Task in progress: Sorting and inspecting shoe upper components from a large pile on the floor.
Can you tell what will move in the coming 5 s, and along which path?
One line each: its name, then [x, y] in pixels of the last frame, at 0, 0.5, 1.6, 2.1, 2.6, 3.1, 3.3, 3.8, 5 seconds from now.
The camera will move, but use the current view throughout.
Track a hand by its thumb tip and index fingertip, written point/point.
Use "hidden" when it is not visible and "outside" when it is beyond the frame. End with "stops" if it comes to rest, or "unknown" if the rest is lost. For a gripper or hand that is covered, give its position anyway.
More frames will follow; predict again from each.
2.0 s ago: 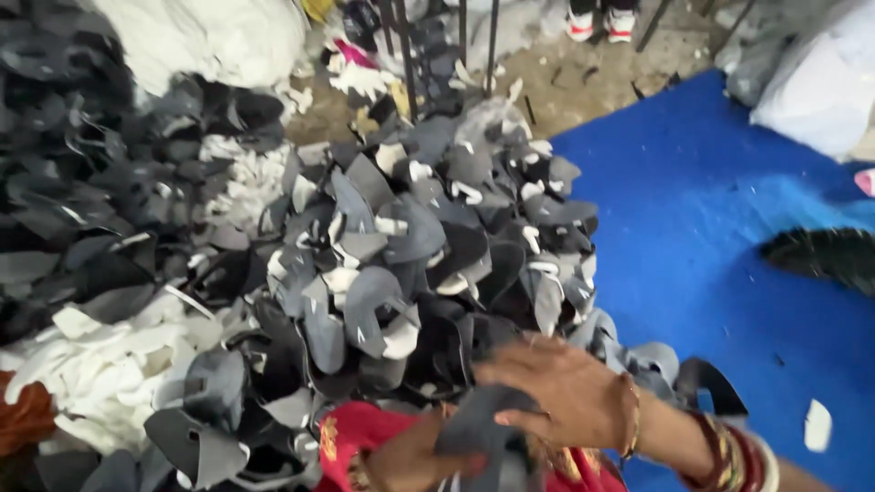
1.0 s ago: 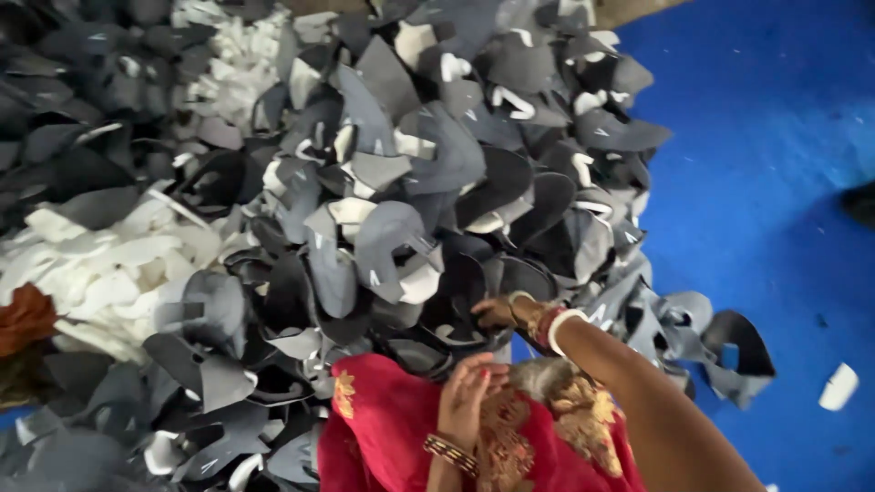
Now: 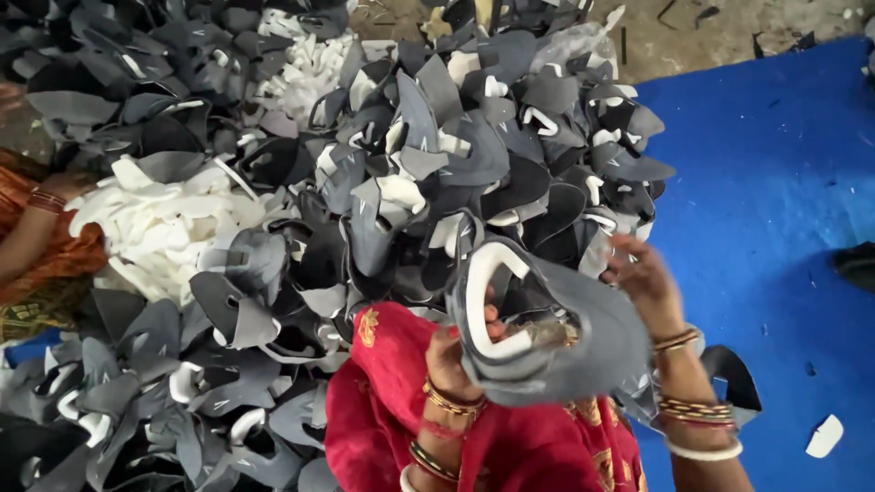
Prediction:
grey fabric shoe upper: [547, 325] [476, 292] [497, 332] [544, 325] [536, 315] [541, 333] [565, 323] [507, 310] [564, 346]
left hand: [457, 330]/[491, 290] [427, 330]/[485, 291] [492, 341]/[497, 329] [543, 315]/[543, 315] [572, 349]/[569, 327] [560, 383]/[559, 355] [570, 378]/[573, 353] [518, 331]/[513, 313] [559, 350]/[551, 337]
right hand: [641, 257]/[627, 246] [491, 341]/[492, 303] [518, 285]/[537, 307] [571, 284]/[571, 301] [579, 280]/[575, 285] [598, 349]/[591, 355] [641, 347]/[637, 353] [600, 315]/[596, 306] [591, 330]/[597, 339]

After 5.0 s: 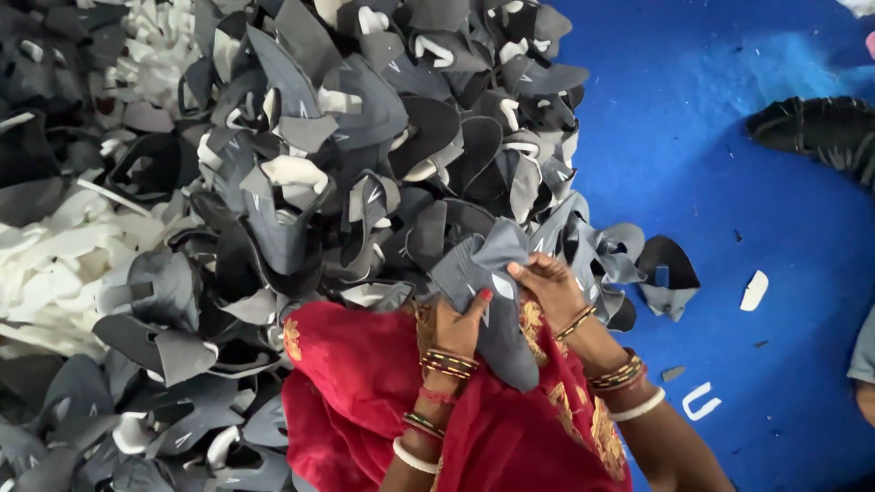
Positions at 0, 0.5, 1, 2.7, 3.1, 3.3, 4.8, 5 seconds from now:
grey fabric shoe upper: [492, 290] [503, 264] [461, 293] hidden hidden hidden hidden hidden
grey fabric shoe upper: [369, 212] [369, 212] [369, 212] [369, 212] [364, 212] [360, 206] [396, 285] [458, 261]
left hand: [489, 294]/[481, 282] [389, 293]/[459, 278] [493, 326]/[489, 313] [392, 278]/[402, 269] [393, 286]/[402, 277] [364, 282]/[370, 274] [391, 302]/[409, 285] [447, 257]/[463, 259]
right hand: [514, 268]/[523, 275] [552, 275]/[544, 242] [505, 333]/[495, 291] outside [367, 214]/[382, 198] [377, 199]/[382, 182] [410, 226]/[424, 237] [497, 198]/[509, 220]

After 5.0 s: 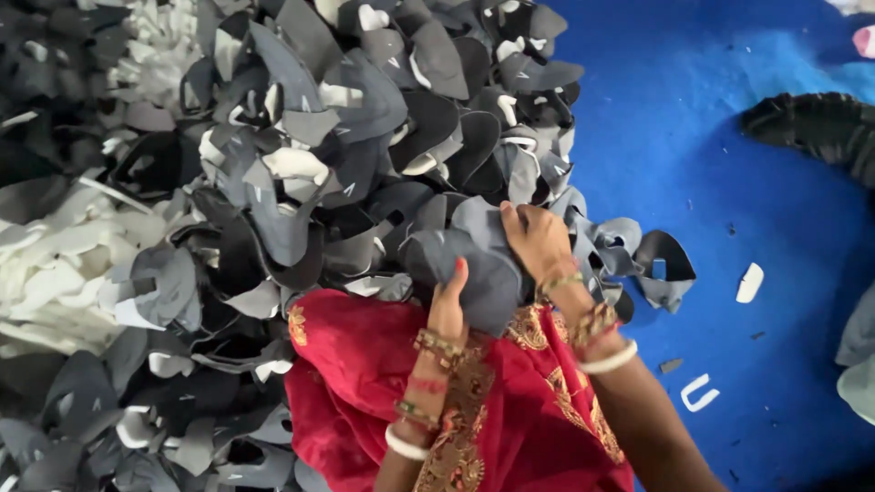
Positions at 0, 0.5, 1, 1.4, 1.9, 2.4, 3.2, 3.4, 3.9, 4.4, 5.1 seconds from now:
grey fabric shoe upper: [468, 267] [473, 265] [464, 266] [493, 260] [485, 298] [497, 284] [462, 285] [459, 291] [465, 265] [487, 346] hidden
left hand: [455, 261]/[470, 261] [470, 262]/[483, 261] [506, 299]/[499, 278] [502, 317]/[496, 290] [491, 310]/[488, 289] [499, 294]/[488, 284] [499, 351]/[505, 310] [503, 315]/[495, 284] [487, 285]/[485, 279] [488, 347]/[489, 331] [372, 268]/[386, 260]
right hand: [506, 201]/[518, 223] [496, 208]/[497, 223] [495, 217]/[496, 231] [542, 293]/[540, 268] [500, 307]/[512, 268] [515, 261]/[521, 267] [489, 351]/[485, 296] [514, 317]/[510, 289] [522, 274]/[518, 274] [507, 288]/[511, 222] [345, 58]/[349, 54]

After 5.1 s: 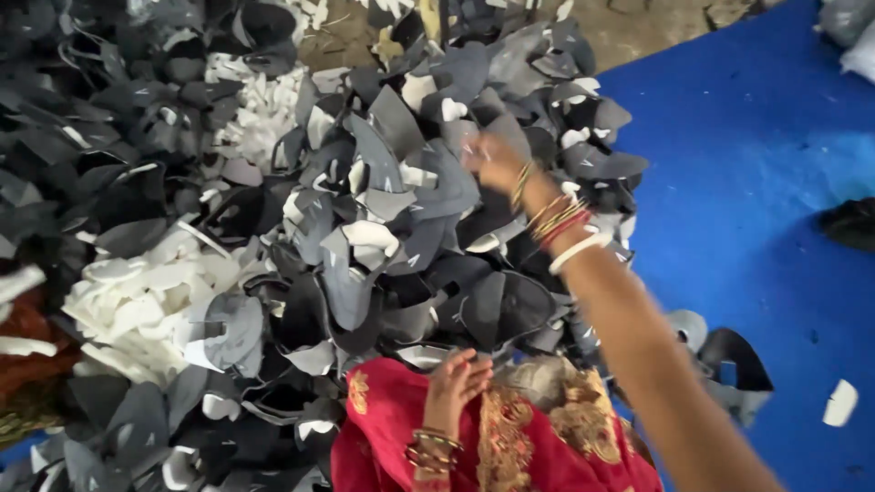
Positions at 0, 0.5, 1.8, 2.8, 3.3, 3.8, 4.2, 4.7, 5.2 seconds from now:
grey fabric shoe upper: [444, 184] [467, 224] [481, 339] [540, 358] [529, 339] [544, 349] [600, 343] [571, 370] [568, 355]
left hand: [460, 359]/[472, 351] [452, 350]/[465, 343] [499, 363]/[496, 339] [540, 343]/[541, 344] [574, 382]/[566, 360] [580, 417]/[559, 370] [585, 398]/[580, 369] [571, 383]/[553, 358] [557, 376]/[542, 350]
right hand: [463, 163]/[466, 159] [482, 198]/[472, 188] [559, 330]/[550, 336] [568, 304]/[569, 311] [575, 293]/[584, 317] [596, 366]/[591, 358] [712, 357]/[662, 316] [595, 364]/[619, 368] [605, 347]/[616, 354]

